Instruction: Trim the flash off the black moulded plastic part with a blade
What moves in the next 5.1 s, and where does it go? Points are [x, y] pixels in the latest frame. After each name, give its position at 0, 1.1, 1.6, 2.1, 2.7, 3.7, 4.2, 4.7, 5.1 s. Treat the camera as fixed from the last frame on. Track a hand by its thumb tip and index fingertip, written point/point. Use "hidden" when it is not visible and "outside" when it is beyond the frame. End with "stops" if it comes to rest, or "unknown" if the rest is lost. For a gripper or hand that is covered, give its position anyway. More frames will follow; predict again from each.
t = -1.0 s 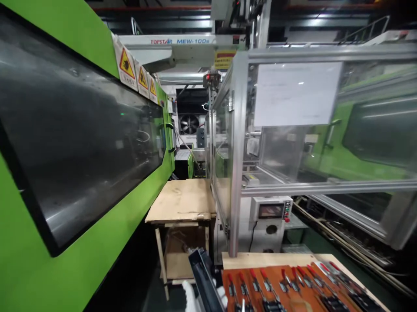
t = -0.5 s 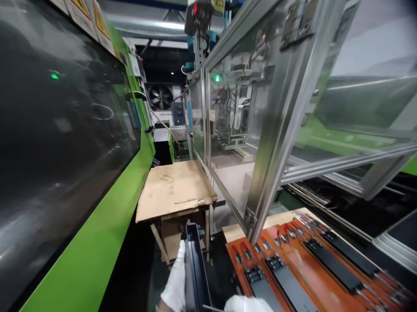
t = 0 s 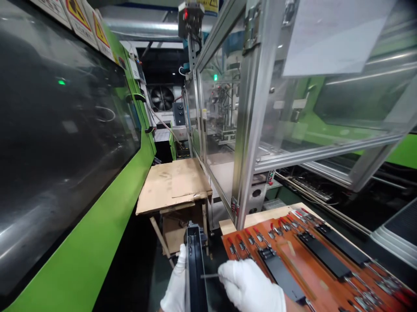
black moulded plastic housing: [195, 270] [199, 283] hidden hidden [204, 287] [201, 278] [198, 262] [202, 250] [202, 245]
thin metal trimming blade: [210, 276] [217, 236] [211, 295] [220, 246] [221, 238] [214, 267] [224, 279] [226, 259] [225, 260]
left hand: [186, 247]/[196, 256] [194, 254]/[203, 258] unknown
right hand: [229, 283]/[226, 288] [234, 244]/[235, 255] [237, 299]/outside [235, 253]/[238, 264] [238, 253]/[238, 262] [233, 278]/[233, 279] [246, 299]/[242, 304] [240, 277]/[236, 286] [237, 273]/[233, 286]

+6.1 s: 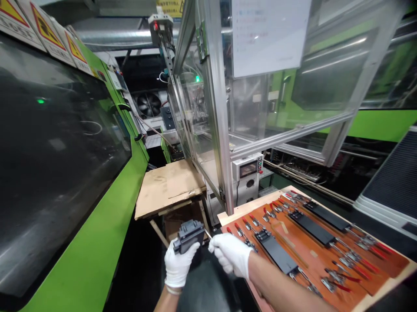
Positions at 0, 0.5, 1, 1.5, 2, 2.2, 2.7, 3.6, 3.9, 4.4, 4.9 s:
black moulded plastic housing: [190, 236] [197, 265] [194, 267] [191, 268] [189, 262] [193, 281] [194, 282] [198, 265] [201, 259] [202, 253] hidden
thin metal trimming blade: [208, 234] [202, 245] [204, 241] [198, 249] [186, 291] [196, 261] [204, 254] [209, 244] [210, 238] [207, 240] [207, 237]
left hand: [197, 245]/[186, 240] [190, 235]/[202, 244] unknown
right hand: [215, 242]/[214, 251] [216, 248]/[216, 257] [215, 251]/[212, 255] [205, 247]/[203, 257] [208, 284]/[201, 279] [206, 277]/[201, 283] [211, 260]/[210, 276] [216, 250]/[212, 263] [218, 249]/[213, 260] [217, 251]/[211, 255] [214, 249]/[207, 255]

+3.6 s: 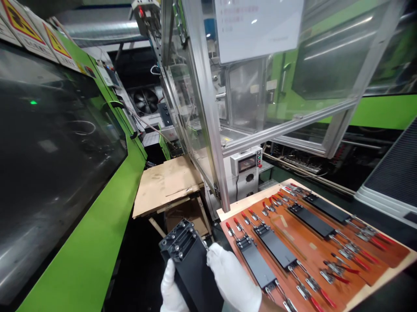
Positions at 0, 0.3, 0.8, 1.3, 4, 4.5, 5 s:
black moulded plastic housing: [191, 265] [195, 259] [195, 253] hidden [192, 245] [194, 233] [180, 240]
thin metal trimming blade: [203, 244] [204, 238] [201, 240] [201, 236] [193, 234] [190, 248] [197, 250]
left hand: [172, 260]/[187, 248] [179, 253]/[190, 245] [183, 246]/[193, 239] unknown
right hand: [209, 250]/[205, 263] [211, 249]/[206, 260] [211, 251]/[205, 254] [208, 249]/[201, 254] [203, 235]/[197, 247] [202, 243]/[197, 252] unknown

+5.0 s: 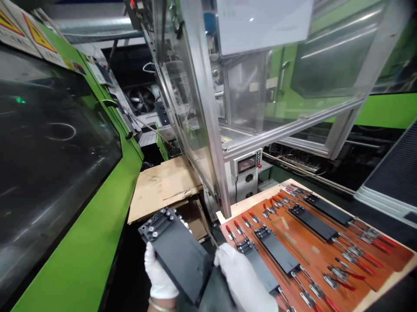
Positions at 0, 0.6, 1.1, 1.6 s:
black moulded plastic housing: [177, 256] [159, 269] [158, 271] [166, 268]
thin metal trimming blade: [196, 265] [204, 266] [205, 268] [210, 266]
left hand: [155, 240]/[169, 230] [114, 258]/[145, 219] [120, 255]/[145, 224] [143, 245]/[160, 225]

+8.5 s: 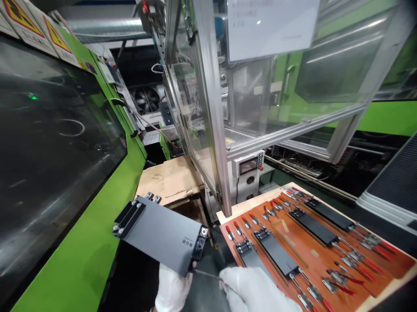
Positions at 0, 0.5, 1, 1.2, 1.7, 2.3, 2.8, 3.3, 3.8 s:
black moulded plastic housing: hidden [158, 241] [170, 241] [186, 239] [194, 238] [201, 237] [202, 238] [209, 240] [211, 240]
thin metal trimming blade: hidden [210, 245] [211, 256] [216, 261] [214, 259] [210, 268] [207, 276] hidden hidden

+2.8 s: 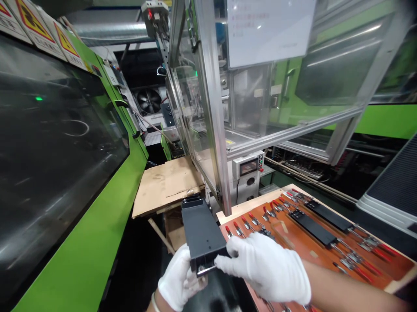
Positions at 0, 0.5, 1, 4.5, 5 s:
black moulded plastic housing: [203, 234] [209, 236] [212, 236] [203, 252] [207, 255]
thin metal trimming blade: [207, 270] hidden hidden [204, 252] [214, 232]
left hand: [206, 250]/[192, 262] [215, 256]/[201, 265] [216, 253]/[208, 260] [191, 250]/[193, 250] [196, 246]/[198, 249]
right hand: [244, 271]/[220, 263] [245, 269]/[217, 256] [243, 273]/[228, 269] [219, 263]/[216, 247] [228, 240]/[218, 238]

